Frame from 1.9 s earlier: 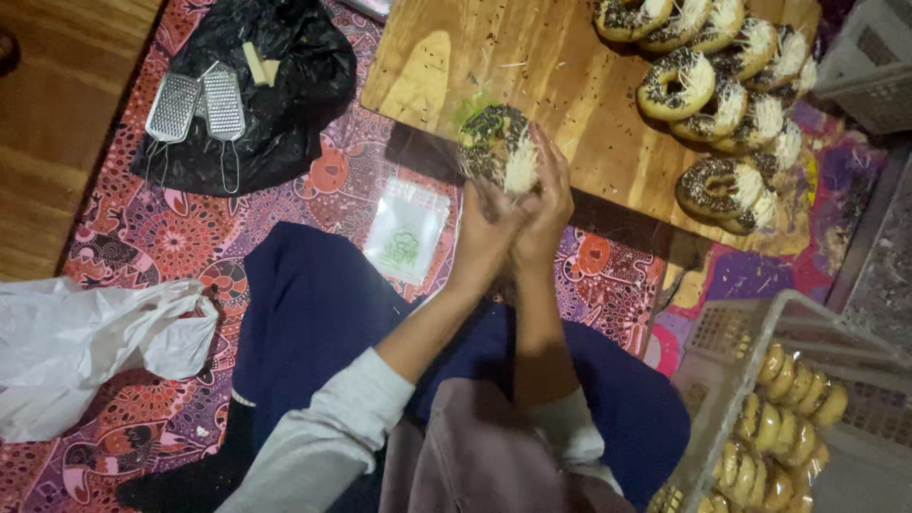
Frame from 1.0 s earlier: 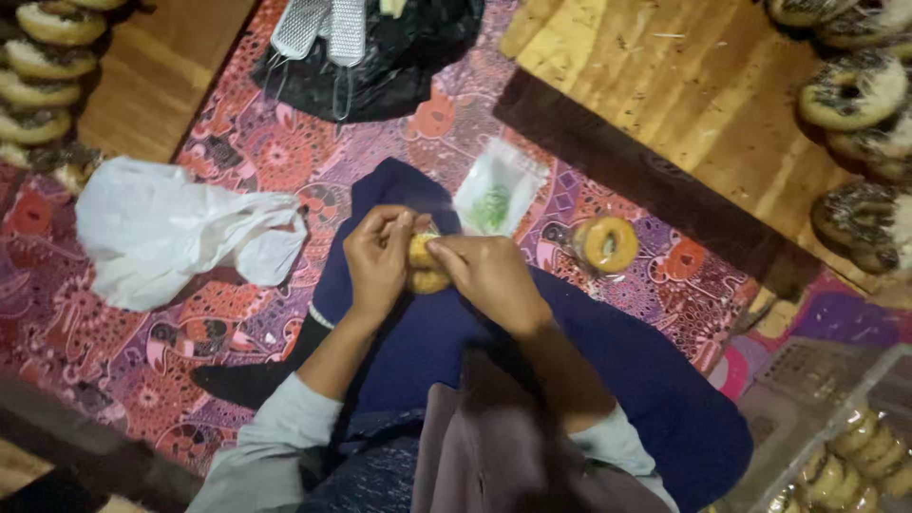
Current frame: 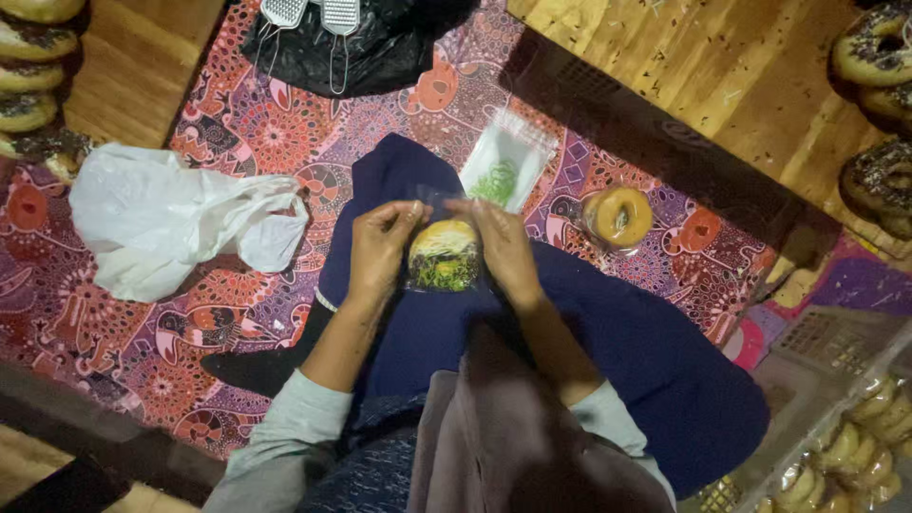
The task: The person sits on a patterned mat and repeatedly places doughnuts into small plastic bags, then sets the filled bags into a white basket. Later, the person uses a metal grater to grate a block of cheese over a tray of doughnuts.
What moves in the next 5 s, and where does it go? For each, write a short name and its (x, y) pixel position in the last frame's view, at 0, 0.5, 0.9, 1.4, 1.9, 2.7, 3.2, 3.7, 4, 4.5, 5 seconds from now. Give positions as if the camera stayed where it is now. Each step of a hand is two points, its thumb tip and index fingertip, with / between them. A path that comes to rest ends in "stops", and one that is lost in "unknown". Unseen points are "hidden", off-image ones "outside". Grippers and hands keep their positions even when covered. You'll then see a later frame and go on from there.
sprinkled doughnut in clear bag: (443, 255) (430, 218) (416, 179) (522, 227) (629, 209) (890, 375) stops
chocolate and cheese doughnut: (876, 50) (876, 50) (876, 50) (876, 50) (876, 50) (876, 50) (876, 50) (876, 50) (877, 14) (787, 93) (750, 54)
clear bag with green logo: hidden hidden hidden hidden hidden (511, 157) (626, 161) (748, 74) (722, 66) (679, 45) (749, 37)
left hand: (416, 203)/(428, 208) (390, 196)/(398, 212) (369, 169)/(372, 184) (499, 234)/(498, 235) (672, 208)/(659, 185) (513, 151)/(514, 146) (641, 127)/(644, 62) (726, 99)/(710, 46) (702, 20)/(703, 7) (646, 3)/(693, 8) (721, 113)/(702, 80)
right hand: (485, 202)/(460, 207) (459, 201)/(448, 186) (474, 177)/(474, 187) (544, 223)/(546, 212) (718, 197)/(711, 195) outside (648, 145)/(647, 130) (726, 133)/(761, 87) (823, 69)/outside (750, 131)/(814, 88) (707, 91)/(789, 54)

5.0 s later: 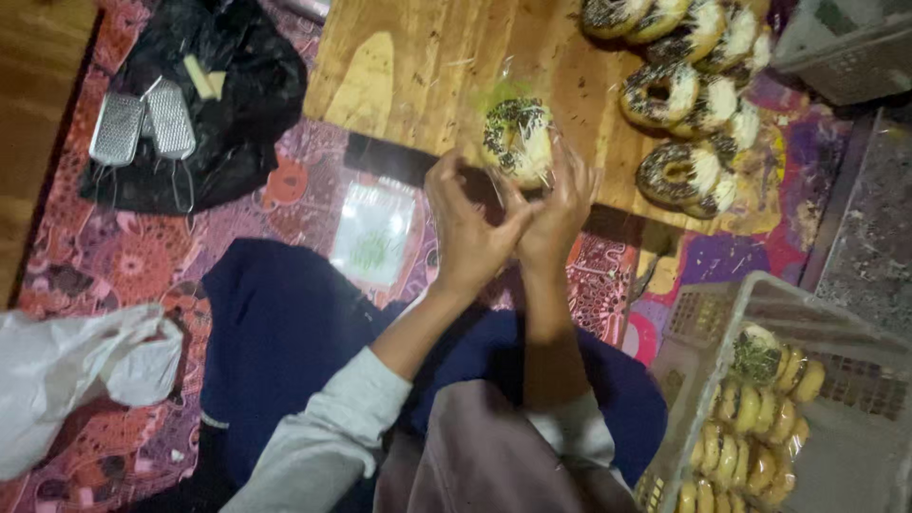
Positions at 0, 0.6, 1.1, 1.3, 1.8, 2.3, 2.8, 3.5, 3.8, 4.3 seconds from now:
chocolate and cheese doughnut: (519, 140) (290, 342) (248, 389) (227, 404) (286, 346) (403, 299) (501, 272) (772, 466) (737, 430) (737, 430)
clear bag with green logo: (513, 125) (305, 327) (263, 375) (242, 383) (292, 341) (404, 301) (501, 273) (772, 466) (735, 424) (735, 424)
clear bag with green logo: hidden hidden hidden hidden hidden hidden hidden hidden (382, 237) (442, 249)
left hand: (513, 194)/(487, 169) (282, 316)/(283, 307) (256, 349)/(261, 335) (222, 364)/(234, 345) (255, 344)/(265, 345) (379, 322)/(379, 325) (506, 270)/(498, 252) (429, 239)/(428, 223) (384, 194)/(377, 182) (437, 227)/(433, 218)
right hand: (502, 172)/(551, 133) (328, 313)/(330, 296) (269, 335)/(240, 321) (359, 292)/(363, 277) (333, 314)/(323, 316) (427, 283)/(430, 275) (542, 245)/(543, 242) (750, 434)/(779, 416) (753, 406)/(784, 406) (457, 241)/(456, 229)

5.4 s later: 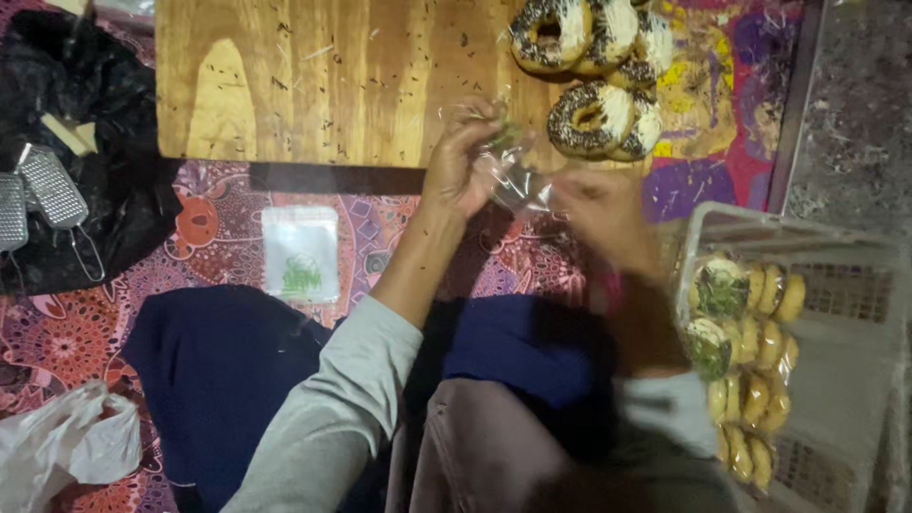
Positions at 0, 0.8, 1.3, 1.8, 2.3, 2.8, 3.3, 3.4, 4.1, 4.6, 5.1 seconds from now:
chocolate and cheese doughnut: (590, 120) (462, 185) (419, 176) (230, 420) (245, 433) (251, 415) (230, 352) (260, 378) (437, 270) stops
clear bag with green logo: (502, 154) (446, 162) (425, 167) (240, 401) (256, 424) (255, 407) (236, 352) (263, 376) (437, 270) stops
clear bag with green logo: hidden hidden hidden hidden hidden hidden hidden hidden (312, 244) (345, 226) (456, 117)
left hand: (494, 121)/(491, 99) (395, 146)/(445, 105) (451, 251)/(451, 236) (201, 364)/(213, 354) (220, 393)/(225, 377) (157, 399)/(188, 368) (199, 401)/(209, 409) (211, 398)/(217, 411) (332, 254)/(329, 246) (353, 215)/(340, 193) (424, 102)/(415, 91)
right hand: (544, 178)/(548, 158) (460, 220)/(499, 155) (466, 213)/(464, 161) (252, 391)/(250, 384) (235, 369)/(215, 356) (277, 379)/(264, 352) (288, 337)/(302, 345) (298, 336)/(317, 346) (365, 227)/(392, 207) (380, 228)/(366, 204) (542, 97)/(565, 47)

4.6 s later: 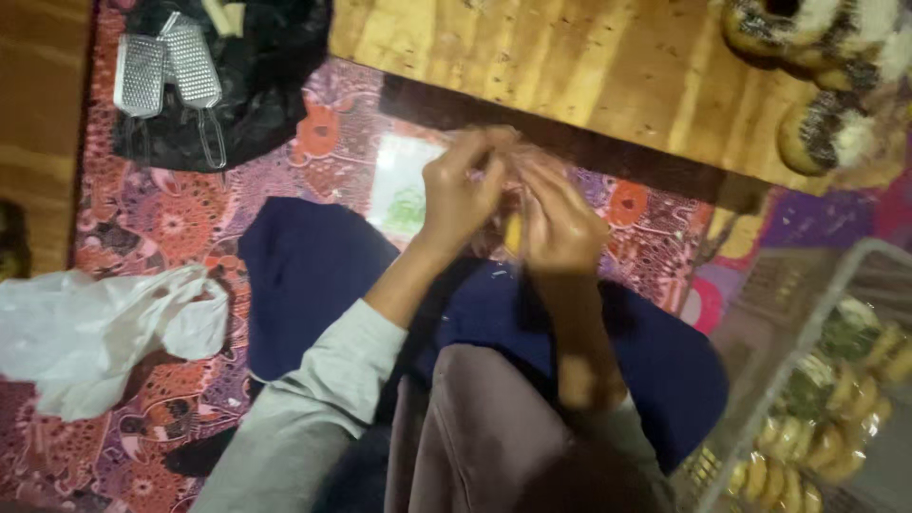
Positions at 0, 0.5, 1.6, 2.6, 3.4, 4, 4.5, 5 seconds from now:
chocolate and cheese doughnut: (777, 14) outside (559, 121) (280, 378) (254, 351) (312, 319) (527, 247) (665, 260)
clear bag with green logo: (499, 164) (661, 57) (557, 127) (178, 460) (177, 404) (286, 345) (526, 250) (674, 266)
left hand: (506, 154)/(509, 126) (592, 50)/(584, 36) (564, 188)/(501, 133) (292, 309)/(299, 300) (262, 313)/(248, 287) (310, 298)/(314, 309) (537, 240)/(527, 225) (604, 290)/(630, 248)
right hand: (536, 173)/(527, 145) (732, 67)/(781, 13) (545, 150)/(598, 104) (336, 319)/(332, 306) (358, 303)/(347, 276) (388, 266)/(398, 269) (550, 221)/(552, 221) (671, 228)/(634, 226)

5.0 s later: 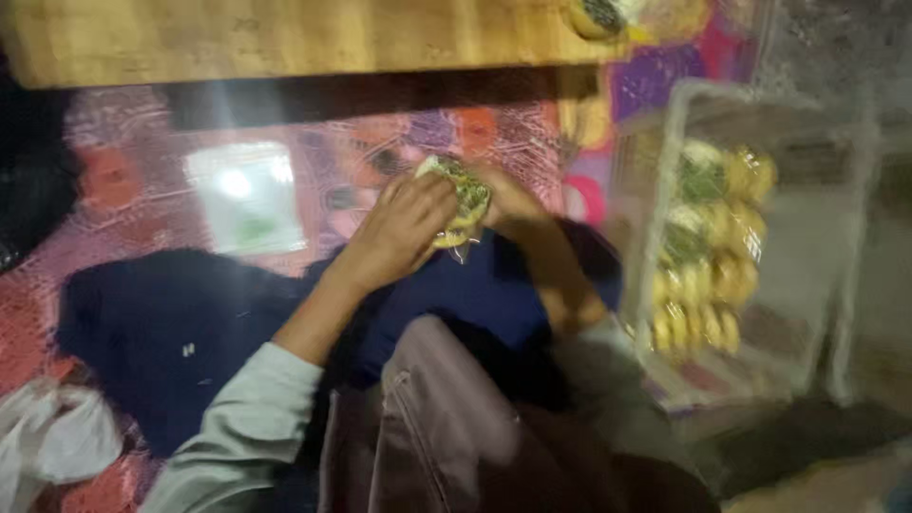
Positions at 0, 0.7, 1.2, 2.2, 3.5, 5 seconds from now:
chocolate and cheese doughnut: (453, 197) (609, 191) (733, 186) stops
chocolate and cheese doughnut: outside outside outside outside (393, 32) (20, 461)
clear bag with green logo: (453, 200) (609, 192) (733, 186) stops
clear bag with green logo: hidden (249, 185) (428, 160) (494, 103) outside outside
left hand: (443, 244)/(443, 195) (272, 184)/(272, 174) (413, 173)/(419, 134) (457, 99)/(459, 89) (313, 4)/outside (82, 395)/(89, 374)
right hand: (496, 162)/(467, 171) (723, 147)/(756, 129) (432, 144)/(424, 127) (518, 128)/(505, 102) (397, 86)/outside (181, 369)/(154, 333)

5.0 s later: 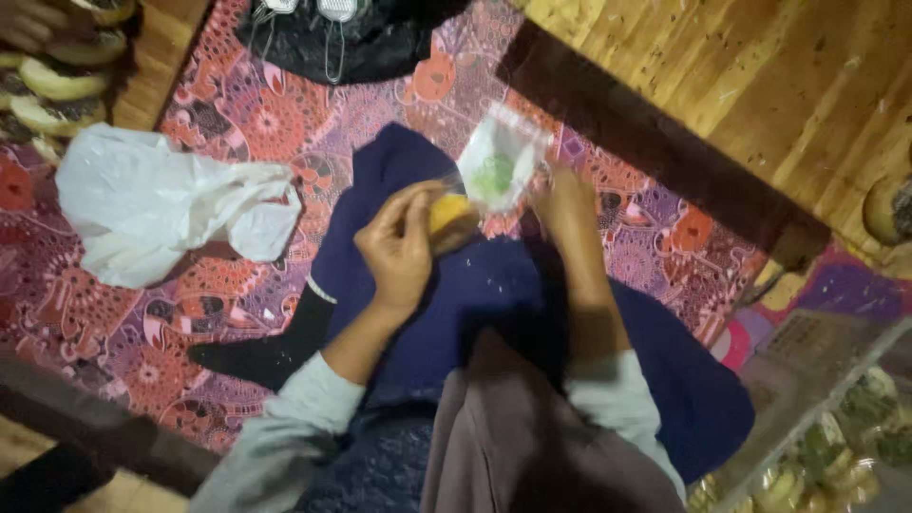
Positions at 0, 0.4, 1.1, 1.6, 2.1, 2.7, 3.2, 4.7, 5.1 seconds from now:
chocolate and cheese doughnut: (449, 221) (450, 227) (517, 215) (642, 211) (642, 211) (642, 211) (642, 211) (642, 211) hidden
chocolate and cheese doughnut: (891, 208) (891, 208) (891, 208) (891, 208) (891, 208) (891, 208) (831, 191) (769, 176) (626, 178)
clear bag with green logo: (449, 217) (451, 222) (518, 215) (643, 211) (643, 211) (643, 211) (643, 211) (643, 211) hidden
clear bag with green logo: hidden hidden hidden (519, 161) (648, 153) (789, 161) (782, 120) (751, 153) (626, 173)
left hand: (435, 204)/(443, 193) (417, 173)/(433, 172) (489, 215)/(485, 216) (531, 165)/(536, 160) (650, 142)/(662, 114) (785, 101)/(786, 111) (758, 84)/(797, 85) (693, 187)/(669, 133) (615, 227)/(617, 180)
right hand: (477, 233)/(479, 195) (487, 203)/(465, 192) (540, 213)/(538, 201) (603, 163)/(631, 151) (673, 170)/(679, 140) (870, 230)/outside (793, 202)/(879, 181) (724, 190)/(819, 167) (638, 220)/(658, 163)

